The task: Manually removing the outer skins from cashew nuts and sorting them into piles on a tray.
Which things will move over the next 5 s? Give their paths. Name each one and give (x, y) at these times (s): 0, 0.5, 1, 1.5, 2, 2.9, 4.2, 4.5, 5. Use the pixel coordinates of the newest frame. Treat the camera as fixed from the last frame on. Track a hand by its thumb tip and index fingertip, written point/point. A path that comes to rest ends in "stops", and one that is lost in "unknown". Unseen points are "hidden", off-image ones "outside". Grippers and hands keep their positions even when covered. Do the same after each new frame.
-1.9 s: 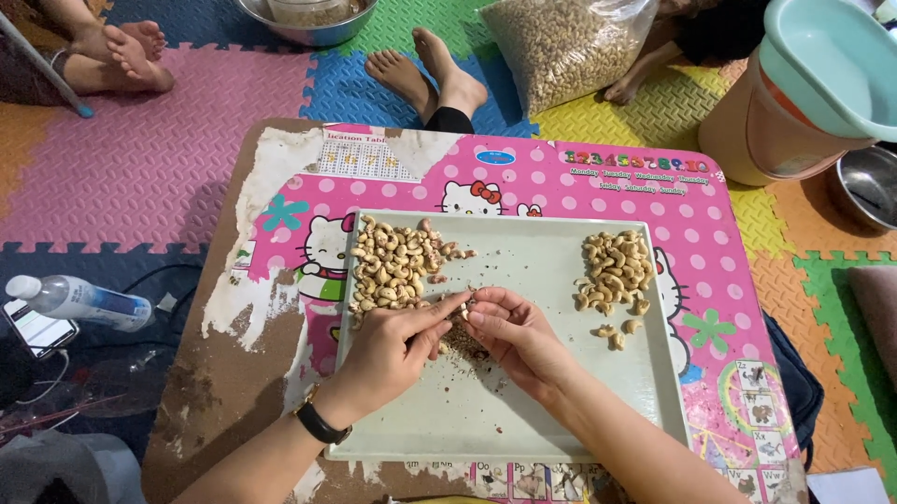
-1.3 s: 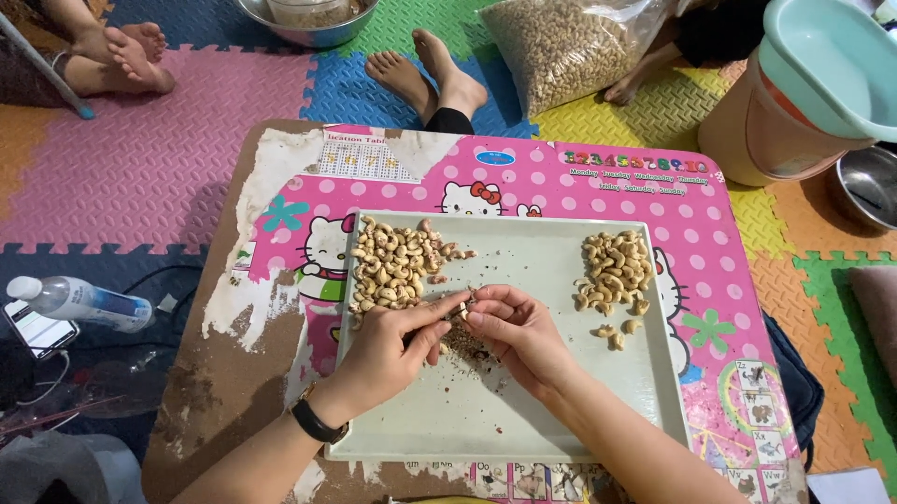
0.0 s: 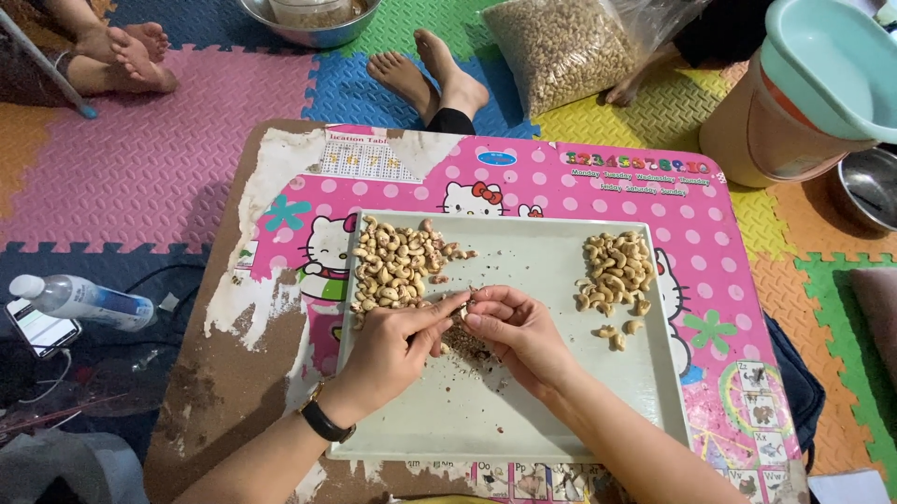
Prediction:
cashew nut: (464, 311) (462, 311) (465, 310) (463, 311) (468, 307) (466, 310) (446, 304) (459, 301) (461, 301)
small peeling knife: (453, 316) (450, 315) (451, 315) (449, 313) (452, 314) (453, 313) (429, 295) (450, 310) (454, 312)
left hand: (435, 331)/(467, 295) (443, 318)/(468, 294) (444, 324)/(469, 294) (440, 317)/(467, 295) (444, 332)/(471, 295) (434, 325)/(469, 296) (418, 299)/(434, 278) (428, 328)/(454, 282) (439, 326)/(457, 283)
right hand: (477, 321)/(476, 297) (472, 321)/(476, 296) (476, 319)/(480, 292) (473, 321)/(476, 295) (483, 313)/(473, 291) (483, 316)/(477, 294) (449, 321)/(446, 299) (474, 323)/(465, 302) (467, 326)/(467, 294)

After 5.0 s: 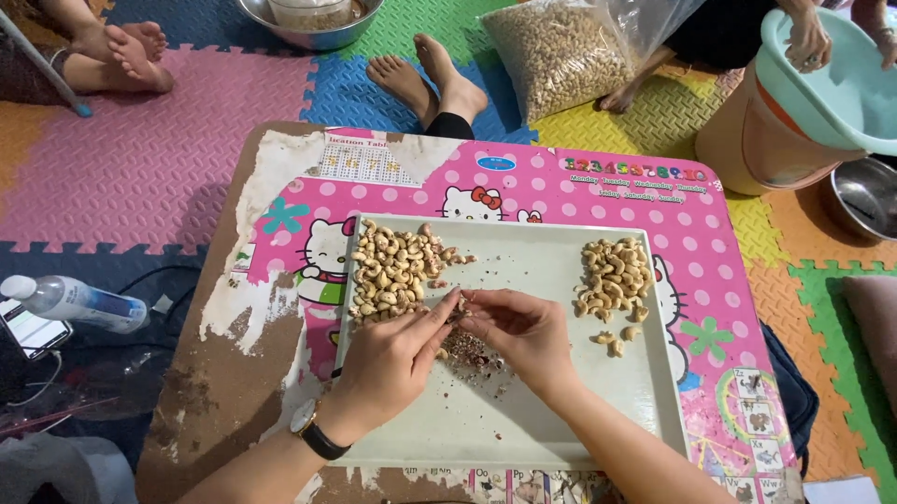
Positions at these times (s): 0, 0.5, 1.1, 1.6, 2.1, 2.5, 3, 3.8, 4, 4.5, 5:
left hand: (439, 329)/(458, 286) (430, 330)/(459, 289) (438, 332)/(462, 293) (440, 331)/(463, 294) (422, 323)/(455, 299) (439, 331)/(459, 301) (437, 327)/(454, 303) (441, 333)/(452, 308) (440, 335)/(453, 307) (439, 324)/(453, 296) (440, 332)/(468, 285)

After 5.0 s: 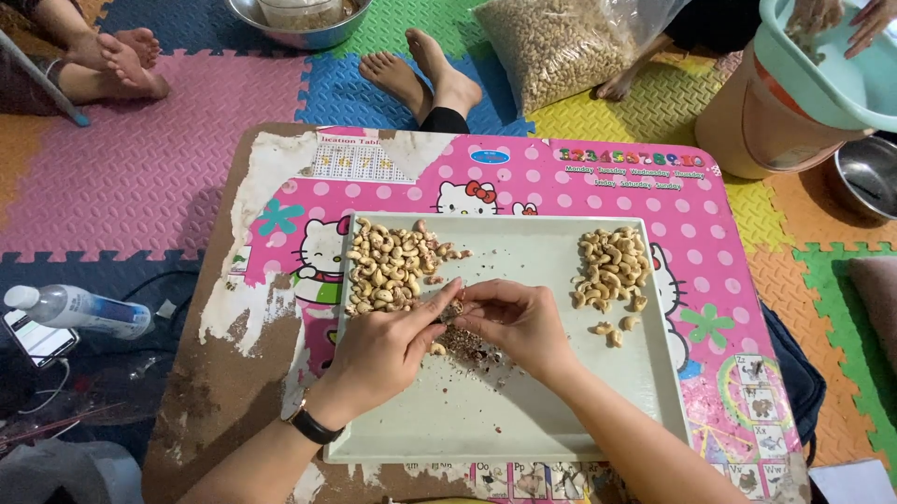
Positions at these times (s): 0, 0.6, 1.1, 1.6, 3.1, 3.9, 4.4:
right hand: (463, 325)/(461, 301) (457, 330)/(462, 301) (459, 332)/(460, 304) (459, 328)/(460, 302) (463, 320)/(461, 295) (475, 305)/(469, 290) (472, 315)/(463, 283)

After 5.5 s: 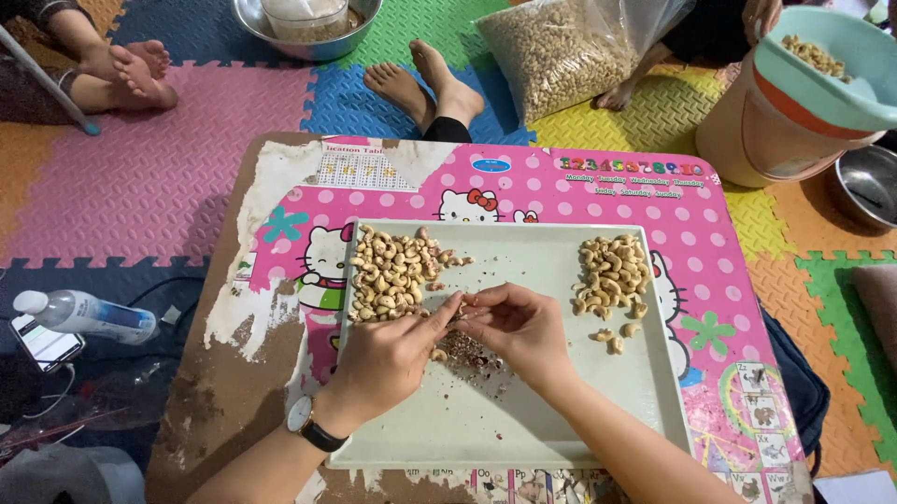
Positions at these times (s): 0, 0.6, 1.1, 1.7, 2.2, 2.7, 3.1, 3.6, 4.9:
right hand: (466, 331)/(472, 308) (464, 332)/(470, 310) (466, 331)/(470, 311) (477, 313)/(465, 313) (479, 307)/(470, 291) (472, 320)/(464, 300) (473, 321)/(465, 300) (472, 325)/(467, 305) (468, 330)/(462, 306)

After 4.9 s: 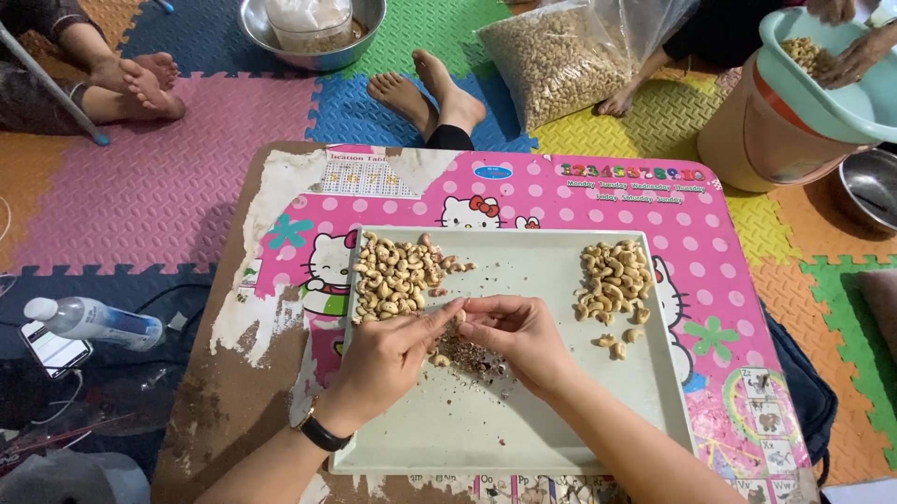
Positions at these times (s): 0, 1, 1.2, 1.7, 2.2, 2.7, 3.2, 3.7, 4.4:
small peeling knife: (448, 328) (448, 324) (437, 313) (427, 327) (432, 327) (440, 335) (443, 330) (394, 303) (398, 315)
left hand: (430, 336)/(462, 298) (433, 332)/(457, 294) (431, 329)/(445, 288) (441, 332)/(431, 324) (435, 335)/(439, 314) (442, 339)/(443, 337) (433, 343)/(445, 320) (392, 316)/(397, 292) (392, 330)/(401, 307)
right hand: (469, 334)/(463, 310) (472, 328)/(461, 301) (474, 324)/(463, 299) (476, 315)/(460, 307) (479, 321)/(458, 294) (468, 337)/(462, 319) (601, 301)/(610, 262) (473, 366)/(455, 350) (437, 286)/(428, 291)

